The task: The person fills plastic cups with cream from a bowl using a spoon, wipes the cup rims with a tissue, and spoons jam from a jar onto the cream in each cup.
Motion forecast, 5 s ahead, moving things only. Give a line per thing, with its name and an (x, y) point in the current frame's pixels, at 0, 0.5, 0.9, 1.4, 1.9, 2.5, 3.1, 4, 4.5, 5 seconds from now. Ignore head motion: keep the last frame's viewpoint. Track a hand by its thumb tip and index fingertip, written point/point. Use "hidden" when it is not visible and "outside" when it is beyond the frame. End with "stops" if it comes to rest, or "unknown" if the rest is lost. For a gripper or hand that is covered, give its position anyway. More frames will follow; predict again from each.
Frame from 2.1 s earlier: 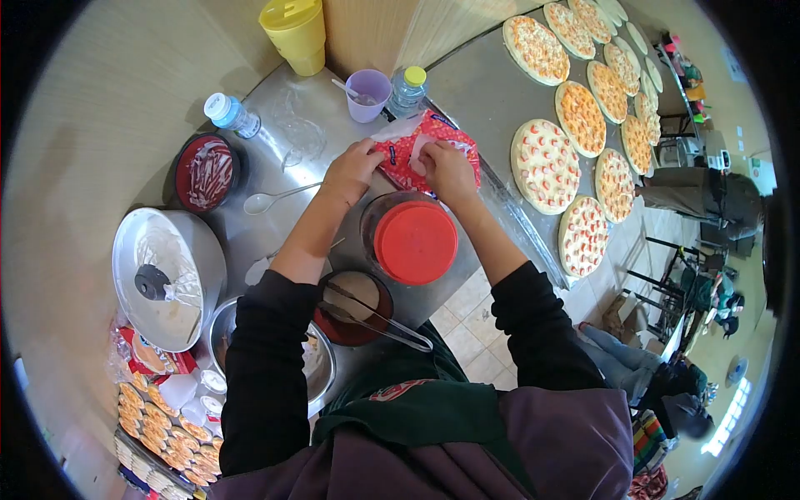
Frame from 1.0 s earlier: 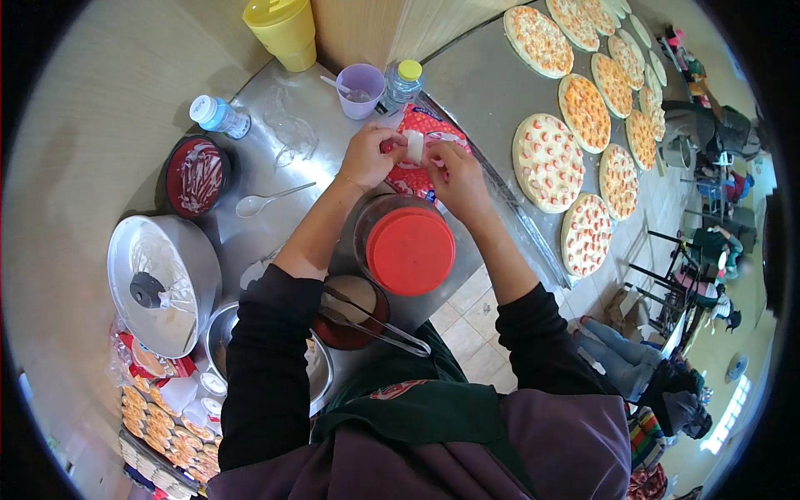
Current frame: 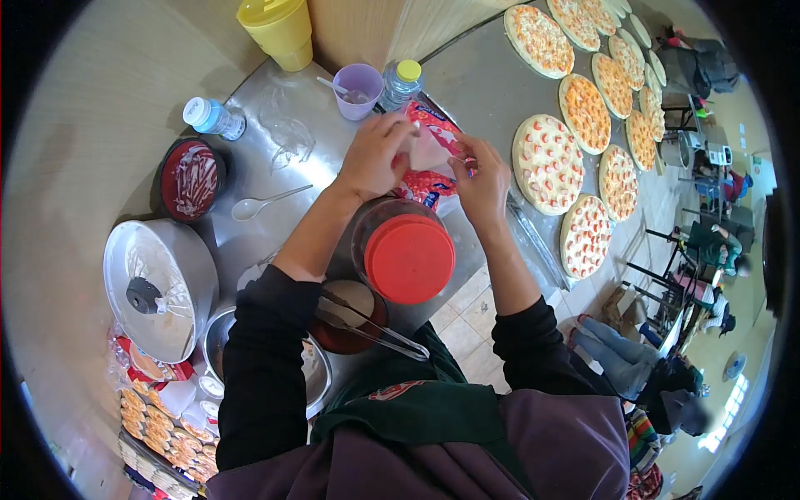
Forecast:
white paper tissue: (426, 150) (443, 155) (441, 150) (440, 150) (447, 174) (328, 336) (345, 473) (273, 445) (277, 456) (287, 454)
red tissue packet: (425, 156) (425, 163) (418, 165) (414, 167) (411, 175) (375, 146) stops
clear plastic cup of cream: hidden hidden hidden hidden hidden (256, 411) (256, 411) (271, 458) (280, 480) (276, 484)
left hand: (410, 153)/(412, 134) (434, 139)/(439, 132) (437, 126)/(444, 121) (440, 124)/(448, 122) (447, 141)/(451, 135) (483, 407)/(471, 398) (334, 450)/(321, 441) (289, 459)/(262, 440) (298, 480)/(280, 458) (296, 479)/(280, 458)
right hand: (457, 161)/(459, 139) (441, 166)/(450, 145) (437, 166)/(448, 144) (431, 170)/(430, 155) (421, 183)/(425, 152) (515, 260)/(549, 182) (337, 490)/(336, 484) (280, 445)/(267, 445) (287, 453)/(277, 461) (296, 453)/(289, 458)

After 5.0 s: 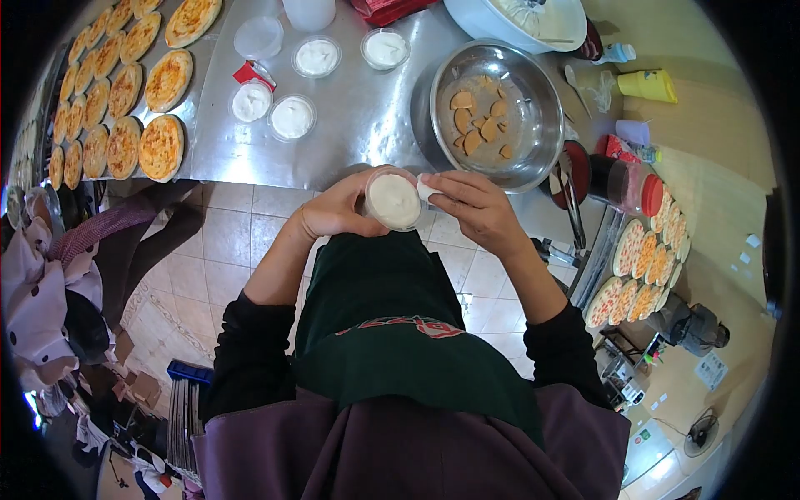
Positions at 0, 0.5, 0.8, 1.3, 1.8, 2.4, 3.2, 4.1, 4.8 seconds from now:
white paper tissue: (429, 190) (438, 183) (433, 173) (435, 178) (489, 151) (451, 157) (445, 168) (439, 181) (392, 171)
clear plastic cup of cream: (394, 200) (383, 135) (394, 124) stops
clear plastic cup of cream: (385, 49) (385, 49) (385, 49) (386, 49) (412, 79) (416, 172) (405, 137) (396, 53) (396, 53)
left hand: (387, 235)/(415, 182) (396, 160)/(380, 113) (373, 149)/(351, 106) (407, 72)/(356, 34) (420, 96)/(396, 43) (406, 206)/(441, 139) (402, 171)/(411, 102) (399, 91)/(360, 50) (316, 143)/(271, 130)
right hand: (451, 201)/(435, 196) (453, 191)/(447, 177) (445, 177)/(443, 163) (453, 183)/(444, 169) (499, 165)/(501, 147) (471, 172)/(452, 160) (462, 176)/(456, 159) (447, 182)/(446, 167) (406, 176)/(398, 161)

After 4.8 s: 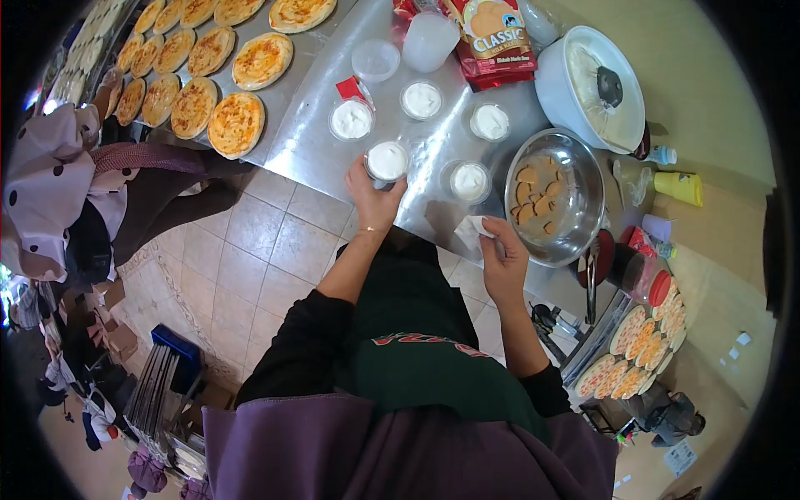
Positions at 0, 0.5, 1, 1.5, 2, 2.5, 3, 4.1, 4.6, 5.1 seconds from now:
white paper tissue: (472, 230) (466, 224) (458, 242) (465, 246) (465, 257) (474, 254) (487, 250) (504, 243) (534, 257) (616, 281)
clear plastic cup of cream: (386, 161) (425, 247) (427, 251) (424, 222) (425, 167) (434, 166) stops
clear plastic cup of cream: (421, 100) (421, 100) (421, 100) (421, 100) (421, 100) (421, 100) (428, 109) (475, 191) (435, 115) (435, 113)
left hand: (402, 179)/(365, 154) (396, 261)/(437, 228) (392, 257)/(444, 233) (412, 248)/(430, 201) (417, 186)/(415, 142) (415, 135)/(388, 97) (439, 133)/(409, 94) (473, 210)/(467, 165) (446, 136)/(424, 98) (425, 151)/(422, 107)
right hand: (482, 237)/(480, 223) (484, 240)/(467, 227) (475, 251)/(460, 246) (477, 249)/(472, 237) (473, 253)/(469, 241) (482, 254)/(477, 242) (490, 255)/(492, 244) (509, 265)/(510, 244) (547, 267)/(554, 246) (623, 291)/(631, 289)

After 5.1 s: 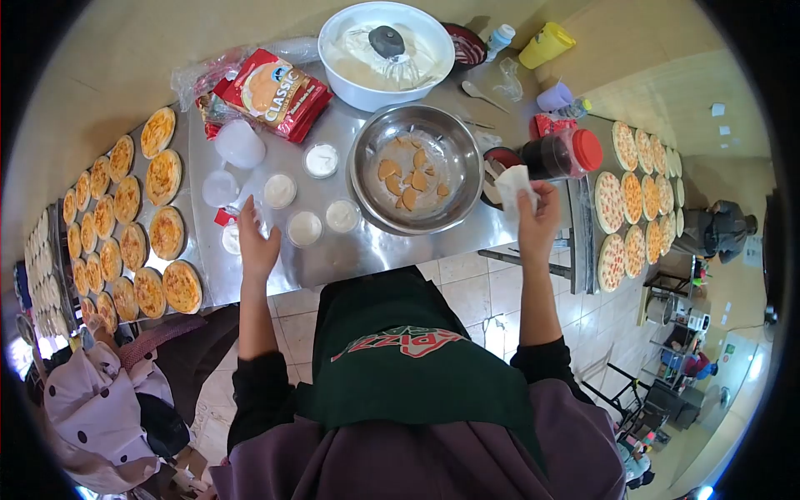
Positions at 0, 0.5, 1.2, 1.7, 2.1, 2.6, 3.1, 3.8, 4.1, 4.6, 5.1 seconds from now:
white paper tissue: (514, 189) (380, 119) (333, 133) (346, 126) stops
clear plastic cup of cream: (232, 239) (232, 239) (232, 239) (232, 239) (230, 239) (262, 229) (269, 227) stops
left hand: (281, 228)/(258, 200) (407, 473)/(434, 446) (192, 458)/(231, 469) (146, 435)/(176, 451) (145, 448)/(173, 456) (151, 447)/(178, 460) (194, 434)/(218, 449) (596, 169)/(602, 208) (539, 139)/(534, 118) (557, 174)/(553, 134) (553, 159)/(543, 127)
right hand: (520, 193)/(528, 185) (398, 113)/(397, 107) (335, 115)/(327, 111) (266, 183)/(258, 171) (231, 256)/(213, 250) (261, 247)/(256, 243) (382, 191)/(375, 171) (489, 102)/(489, 99) (521, 98)/(523, 92) (569, 139)/(591, 132) (568, 136)/(593, 133)

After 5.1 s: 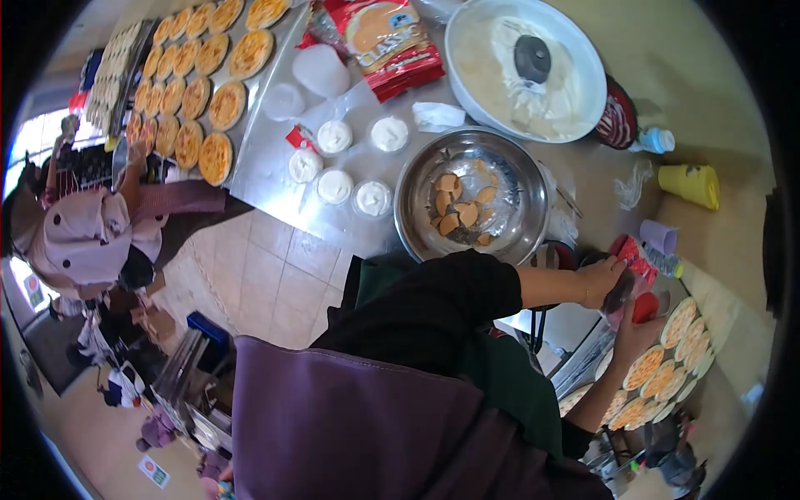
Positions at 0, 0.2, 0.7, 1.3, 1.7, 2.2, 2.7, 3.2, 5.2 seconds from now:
large clear jar of dark jam: (624, 296) (625, 301) (660, 355) (645, 332) (632, 347) (622, 324) (594, 336) (513, 322) (195, 259)
red jar lid: (645, 307) (645, 318) (705, 409) (696, 391) (673, 410) (660, 383) (614, 403) (651, 321) (551, 262)
left hand: (601, 300)/(621, 264) (607, 298)/(621, 265) (651, 284)/(661, 282) (628, 270)/(638, 282) (621, 271)/(632, 297) (605, 255)/(623, 271) (594, 262)/(601, 296) (537, 244)/(559, 270) (200, 218)/(213, 233)
right hand: (631, 296)/(656, 313) (631, 307)/(658, 319) (697, 403)/(713, 400) (691, 391)/(709, 387) (661, 415)/(688, 407) (627, 402)/(683, 376) (610, 438)/(626, 415) (634, 340)/(669, 326) (328, 229)/(332, 219)

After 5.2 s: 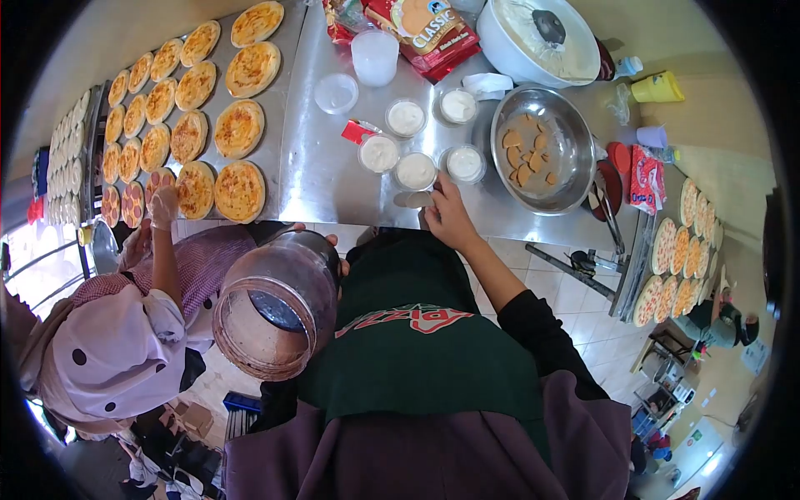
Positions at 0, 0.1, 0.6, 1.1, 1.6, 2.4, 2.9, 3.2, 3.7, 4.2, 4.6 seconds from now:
clear plastic cup of cream: (458, 106) (458, 106) (456, 107) (450, 110) (448, 124) stops
white plastic spoon: (422, 199) (423, 203) (460, 111) (458, 90) (468, 81) (406, 261) (408, 337) (441, 308) (418, 286) (434, 262) (444, 223)
large clear jar of dark jam: (281, 300) (280, 298) (282, 293) (293, 283) (327, 252) (351, 244) (355, 267) (362, 267) (360, 267) (370, 248) (363, 227)
left hand: (291, 233)/(327, 240) (290, 233)/(324, 242) (302, 222)/(336, 236) (299, 225)/(342, 229) (295, 238)/(314, 213) (267, 242)/(308, 198) (271, 252)/(316, 206) (268, 253)/(318, 208) (273, 252)/(318, 203) (293, 244)/(323, 201) (285, 235)/(320, 207)
right hand: (430, 210)/(431, 199) (432, 212)/(432, 203) (465, 137)/(469, 112) (463, 107)/(464, 94) (475, 105)/(473, 97) (478, 292)/(446, 271) (452, 350)/(436, 341) (449, 329)/(445, 317) (433, 302)/(421, 290) (445, 255)/(436, 253) (476, 211)/(465, 210)

